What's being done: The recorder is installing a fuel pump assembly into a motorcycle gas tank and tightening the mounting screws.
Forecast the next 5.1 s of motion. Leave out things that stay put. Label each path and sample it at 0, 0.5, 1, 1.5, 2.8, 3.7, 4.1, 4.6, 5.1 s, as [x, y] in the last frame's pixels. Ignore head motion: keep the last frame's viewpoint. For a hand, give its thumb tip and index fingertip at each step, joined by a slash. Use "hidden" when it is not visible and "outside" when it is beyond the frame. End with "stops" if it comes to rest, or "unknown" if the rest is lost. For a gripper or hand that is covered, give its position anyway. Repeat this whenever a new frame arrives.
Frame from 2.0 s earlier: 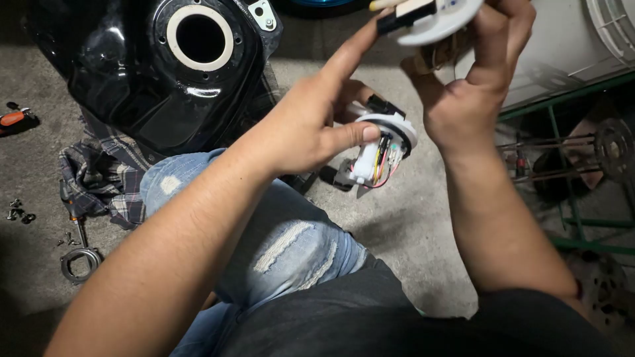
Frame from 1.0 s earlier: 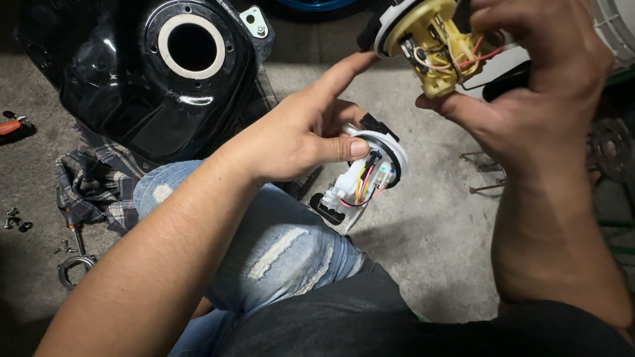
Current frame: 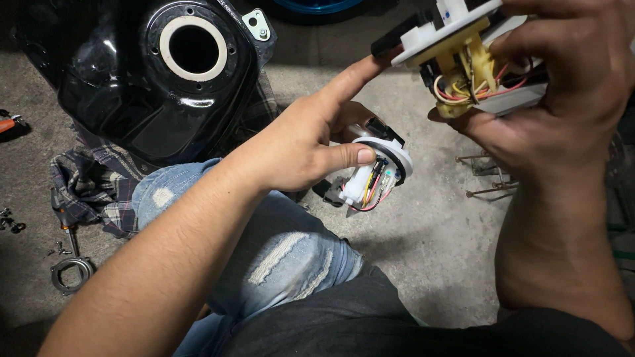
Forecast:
white fuel pump assembly: [373, 171] [372, 172] [370, 173] [368, 176] [368, 175] [370, 169] [362, 165] [310, 106] [312, 114]
yellow fuel pump assembly: hidden hidden hidden hidden hidden hidden [404, 74] [357, 116] hidden
left hand: [377, 159]/[381, 51] [376, 160]/[382, 52] [374, 163]/[384, 49] [376, 169]/[385, 50] [373, 165]/[384, 49] [368, 161]/[377, 46] [365, 153]/[358, 58] [298, 80]/[264, 26] [296, 83]/[269, 38]
right hand: [441, 107]/[508, 57] [448, 93]/[503, 62] [456, 100]/[498, 46] [457, 69]/[473, 41] [449, 81]/[488, 29] [483, 61]/[458, 28] [420, 94]/[412, 58] [373, 120]/[366, 105] [335, 138]/[333, 137]

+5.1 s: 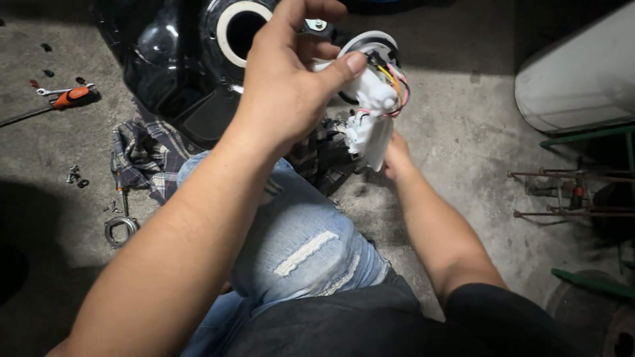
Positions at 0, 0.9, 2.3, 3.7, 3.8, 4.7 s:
white fuel pump assembly: [371, 94] hidden outside outside outside [256, 2]
right hand: [376, 130]/[374, 128] [344, 154]/[354, 129] [319, 155]/[317, 145] [335, 46]/[342, 26] [294, 44]/[306, 8] [297, 43]/outside

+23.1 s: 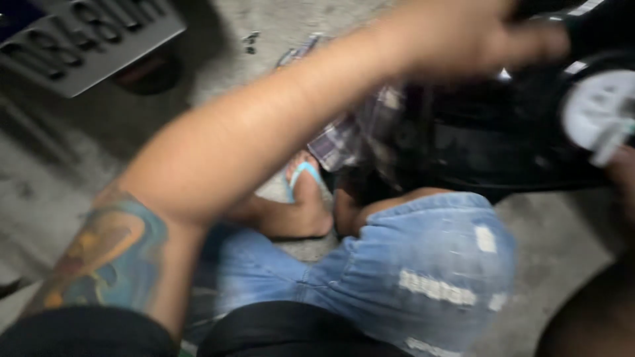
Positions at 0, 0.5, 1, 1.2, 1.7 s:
metal retaining ring: hidden [256, 111] [248, 99] [252, 111] [364, 74]
left hand: [558, 75]/[620, 25] [259, 101]/[251, 77] [255, 120]/[239, 90] [260, 125]/[231, 93] [357, 122]/[361, 41]

